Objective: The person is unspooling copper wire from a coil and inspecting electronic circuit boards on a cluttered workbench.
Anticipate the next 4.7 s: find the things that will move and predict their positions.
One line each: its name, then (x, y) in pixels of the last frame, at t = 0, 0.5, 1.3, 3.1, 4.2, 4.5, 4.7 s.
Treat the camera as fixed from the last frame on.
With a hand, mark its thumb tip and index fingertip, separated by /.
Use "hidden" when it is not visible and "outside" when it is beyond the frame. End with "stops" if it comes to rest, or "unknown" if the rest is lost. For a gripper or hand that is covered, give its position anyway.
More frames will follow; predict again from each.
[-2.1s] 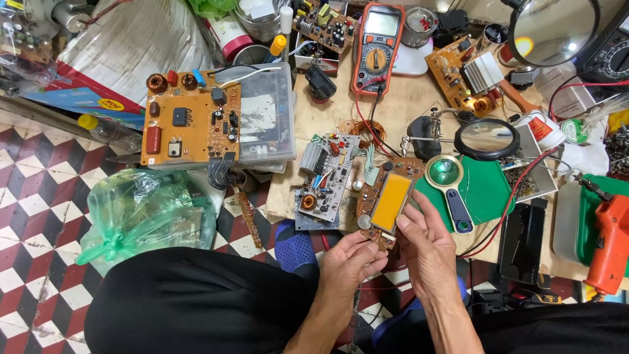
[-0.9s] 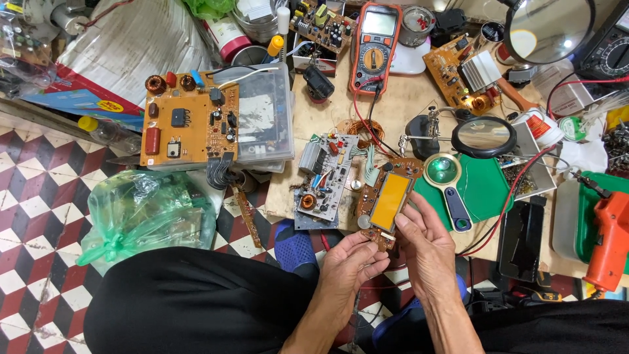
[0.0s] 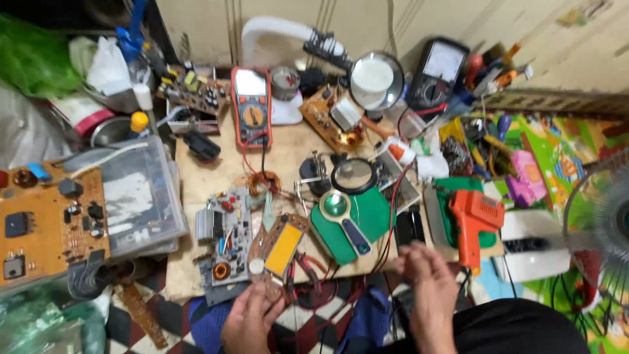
brown circuit board with yellow display and green back: (282, 250) (245, 212) (245, 266) (188, 345) stops
white circuit board with heatsink and toroid: (225, 237) (225, 237) (225, 237) (225, 244) (263, 243) (281, 239) (273, 247)
left hand: (257, 289)/(264, 287) (238, 267)/(248, 263) (258, 286)/(262, 282) (233, 280)/(211, 285) (279, 296)/(258, 284) (242, 277)/(200, 241) (220, 269)/(208, 241)
right hand: (415, 254)/(413, 245) (319, 353)/(315, 345) (275, 336)/(275, 324) (292, 350)/(290, 335) (288, 269)/(271, 262) (308, 264)/(293, 251) (301, 271)/(288, 258)

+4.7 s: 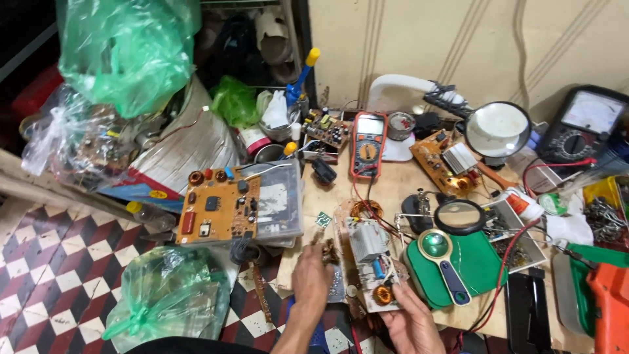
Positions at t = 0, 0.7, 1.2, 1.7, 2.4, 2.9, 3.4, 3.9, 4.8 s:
brown circuit board with yellow display and green back: (336, 274) (336, 274) (336, 274) hidden hidden (369, 264) hidden hidden (358, 243)
white circuit board with heatsink and toroid: (374, 264) (357, 260) (351, 256) (369, 245) (342, 298) (345, 312) (338, 254) (326, 263) (326, 263)
tangled wad of brass wool: (329, 253) (314, 250) (316, 256) (311, 223) (326, 181) (244, 37) (298, 115) (352, 192) (323, 149)
left hand: (326, 270)/(321, 245) (319, 261)/(312, 250) (311, 265)/(317, 260) (306, 231)/(305, 222) (317, 185)/(317, 178) (209, 50)/(216, 41) unknown
right hand: (397, 292)/(386, 277) (373, 292)/(377, 275) (368, 283)/(369, 272) (389, 280)/(385, 267) (385, 337)/(376, 310) (386, 349)/(380, 323) (366, 280)/(373, 262) (368, 232)/(339, 203) (434, 201)/(382, 191)

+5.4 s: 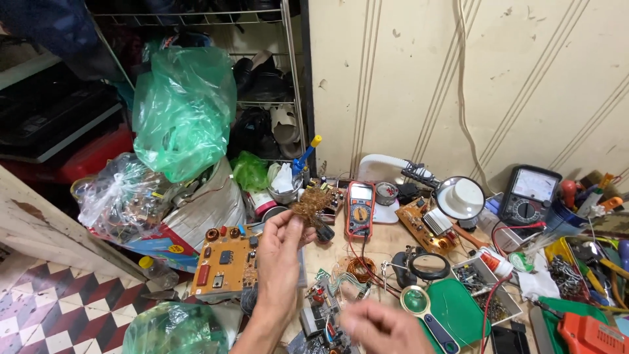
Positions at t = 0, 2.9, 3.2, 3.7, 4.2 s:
white circuit board with heatsink and toroid: (324, 317) (324, 317) (337, 330) (373, 334) (377, 288)
grey square metal plate: (309, 345) (309, 345) (306, 349) (306, 304) (306, 304)
right hand: (346, 325)/(341, 328) (372, 343)/(378, 335) (364, 350)/(358, 352) outside (416, 320)/(401, 317)

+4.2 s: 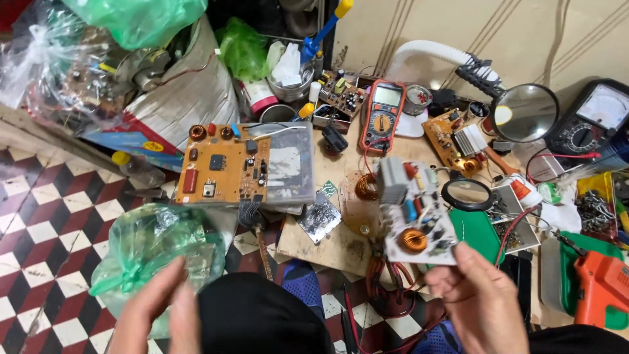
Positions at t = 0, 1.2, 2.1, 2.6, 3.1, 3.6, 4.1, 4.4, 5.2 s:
brown circuit board with yellow display and green back: hidden (364, 218) (382, 231) stops
white circuit board with heatsink and toroid: (414, 211) hidden (353, 255) (346, 255) (349, 244) (363, 259) stops
coil of copper wire: (370, 187) (370, 187) (370, 187) (370, 187) (368, 178) (411, 167) (376, 140) (386, 142) (578, 235)
left hand: (191, 297)/(177, 269) (352, 235)/(342, 226) (336, 243)/(331, 252) (338, 245)/(318, 250) (348, 240)/(325, 239) (366, 208)/(354, 178) (380, 159)/(378, 139) (398, 166)/(403, 143) (548, 276)/(592, 254)

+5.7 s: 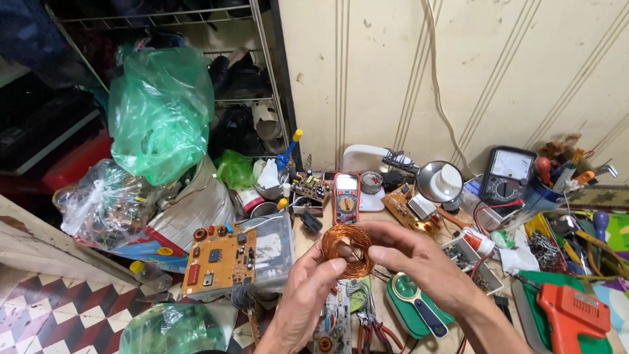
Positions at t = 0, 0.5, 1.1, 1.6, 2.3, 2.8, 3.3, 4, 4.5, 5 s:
coil of copper wire: (347, 251) (356, 252) (351, 279) (302, 268) (276, 274) (308, 303) (318, 319) (328, 310) (326, 326) (328, 332)
left hand: (340, 266)/(351, 247) (338, 255)/(355, 241) (341, 281)/(349, 253) (301, 264)/(305, 256) (275, 265)/(280, 260) (305, 293)/(315, 281) (323, 316)/(340, 301) (345, 287)/(341, 295) (339, 307)/(334, 298) (344, 312)/(308, 261)
right hand: (374, 252)/(354, 229) (377, 252)/(367, 235) (353, 263)/(344, 253) (332, 268)/(323, 263) (318, 302)/(310, 291) (326, 255)/(319, 246) (331, 251)/(323, 246) (338, 263)/(330, 272) (325, 278)/(315, 267) (321, 285)/(313, 280)

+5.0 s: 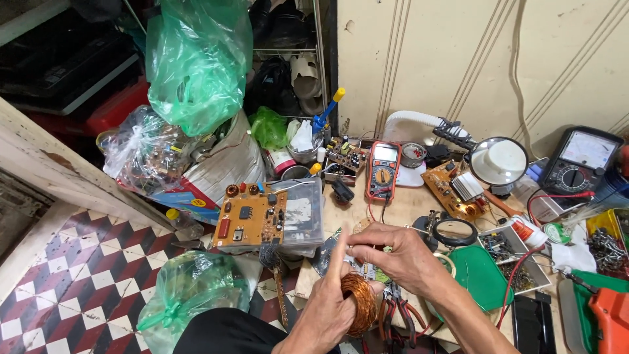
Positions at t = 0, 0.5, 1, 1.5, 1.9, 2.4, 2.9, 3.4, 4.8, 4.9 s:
coil of copper wire: (358, 304) (301, 216) (329, 175) (307, 125) (225, 126) (174, 126) (181, 143) (188, 157) (336, 193) (336, 191)
left hand: (377, 287)/(342, 229) (295, 191)/(311, 214) (322, 152)/(334, 161) (300, 97)/(316, 119) (220, 110)/(230, 110) (162, 99)/(184, 113) unknown
right hand: (354, 255)/(345, 249) (344, 267)/(334, 267) (395, 207)/(390, 207) (389, 219)/(383, 228) (356, 272)/(355, 280) (367, 280)/(357, 271) (468, 264)/(468, 235) (456, 243)/(437, 236) (351, 211)/(351, 185) (352, 208)/(353, 182)

